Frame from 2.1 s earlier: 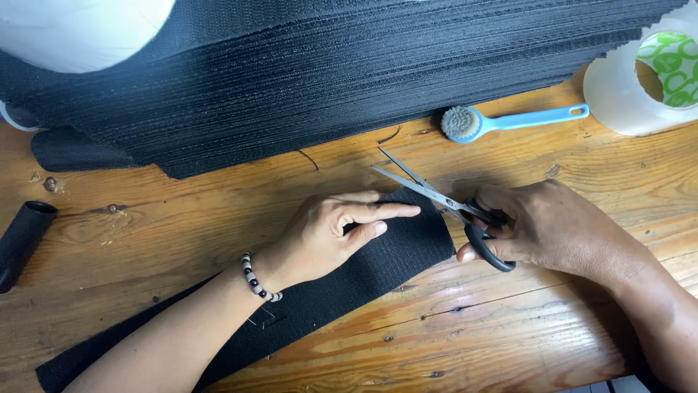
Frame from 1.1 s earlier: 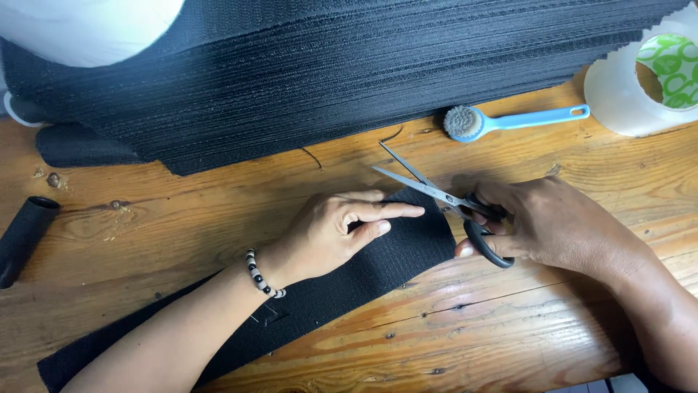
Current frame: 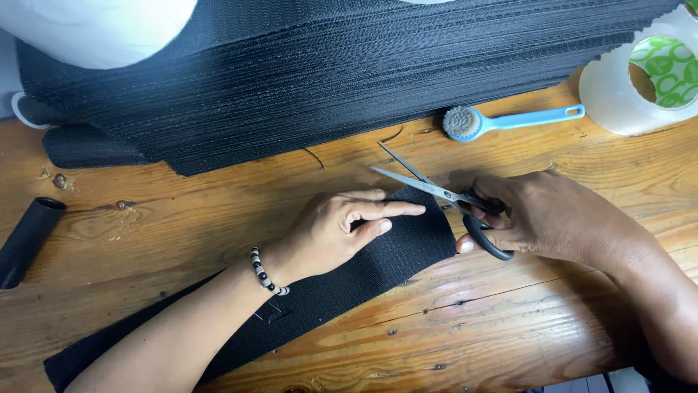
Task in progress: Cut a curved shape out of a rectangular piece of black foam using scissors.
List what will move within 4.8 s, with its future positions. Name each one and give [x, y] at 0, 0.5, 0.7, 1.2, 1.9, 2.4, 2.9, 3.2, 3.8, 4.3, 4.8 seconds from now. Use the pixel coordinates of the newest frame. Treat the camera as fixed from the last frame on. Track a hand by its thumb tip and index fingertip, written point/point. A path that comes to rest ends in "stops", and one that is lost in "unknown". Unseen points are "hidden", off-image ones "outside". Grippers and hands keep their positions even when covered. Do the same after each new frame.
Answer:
black-handled scissors: [453, 198] [456, 198] [457, 199] [453, 198] [458, 200] [453, 199] [457, 202] [476, 185] [498, 167] [500, 153] [485, 171]
right hand: [464, 249]/[494, 212] [471, 250]/[500, 216] [473, 251]/[502, 220] [480, 229]/[498, 218] [476, 249]/[515, 227] [470, 252]/[505, 224] [475, 251]/[518, 226] [486, 237]/[519, 220] [497, 202]/[500, 202] [533, 186]/[548, 168] [519, 202]/[534, 175]

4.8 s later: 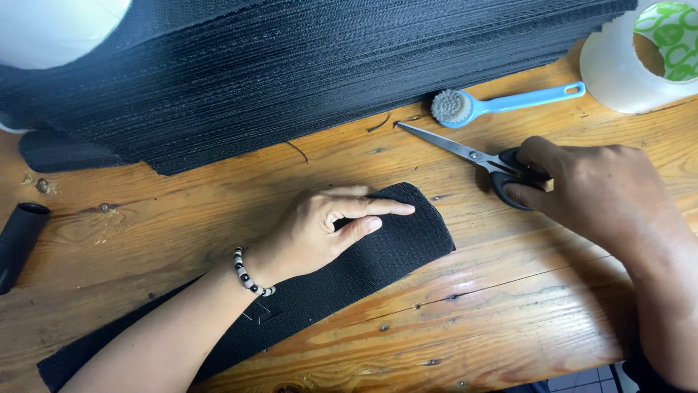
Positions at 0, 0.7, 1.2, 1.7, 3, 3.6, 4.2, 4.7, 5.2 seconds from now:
black-handled scissors: [480, 158] [473, 150] [466, 171] [456, 163] [453, 163] [453, 163] [454, 173] [452, 188] [479, 210]
left hand: [380, 221]/[409, 208] [380, 220]/[409, 207] [379, 219]/[409, 206] [380, 218]/[409, 208] [382, 218]/[407, 200] [384, 221]/[404, 201] [385, 222]/[408, 202] [380, 219]/[401, 196] [369, 213]/[389, 188]
right hand: [517, 190]/[533, 161] [510, 178]/[537, 162] [507, 196]/[522, 162] [500, 195]/[505, 164] [437, 223]/[451, 237] [468, 204]/[468, 196] [503, 181]/[508, 142] [496, 198]/[492, 166] [491, 234]/[480, 222]

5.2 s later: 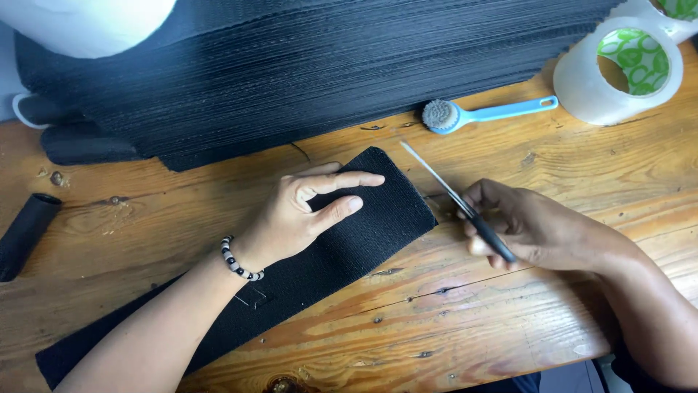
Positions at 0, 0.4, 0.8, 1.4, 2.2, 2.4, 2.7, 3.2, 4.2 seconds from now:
black-handled scissors: [462, 206] [454, 220] [445, 220] [442, 220] [442, 217] [440, 216] [438, 210] [452, 183] [410, 203]
black foam strip: [278, 279] [278, 278] [280, 279] [281, 278] [281, 277] [280, 277] [279, 276] [278, 275] [250, 266]
left hand: [361, 202]/[380, 181] [362, 202]/[381, 179] [363, 202]/[382, 179] [363, 203]/[381, 181] [362, 203]/[379, 183] [361, 204]/[378, 184] [360, 202]/[377, 180] [358, 200]/[375, 175] [302, 159]/[307, 131]
right hand: [473, 230]/[464, 220] [459, 263]/[472, 242] [452, 269]/[477, 235] [449, 273]/[475, 234] [448, 267]/[477, 231] [446, 266]/[474, 230] [447, 255]/[471, 231] [451, 223]/[451, 209] [398, 246]/[410, 213]

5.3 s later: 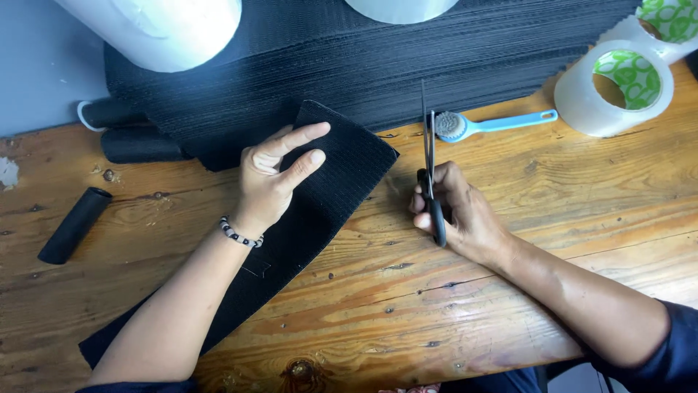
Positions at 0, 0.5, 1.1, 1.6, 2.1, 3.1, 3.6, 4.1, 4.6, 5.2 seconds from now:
black-handled scissors: [430, 180] [410, 183] [408, 183] [413, 181] [424, 174] [411, 185] [408, 183] stops
right hand: [411, 219]/[421, 192] [400, 227]/[413, 201] [401, 224]/[416, 198] [401, 220]/[410, 199] [413, 208]/[411, 193] [400, 225]/[412, 203] [396, 223]/[412, 202] [396, 221]/[409, 205] stops

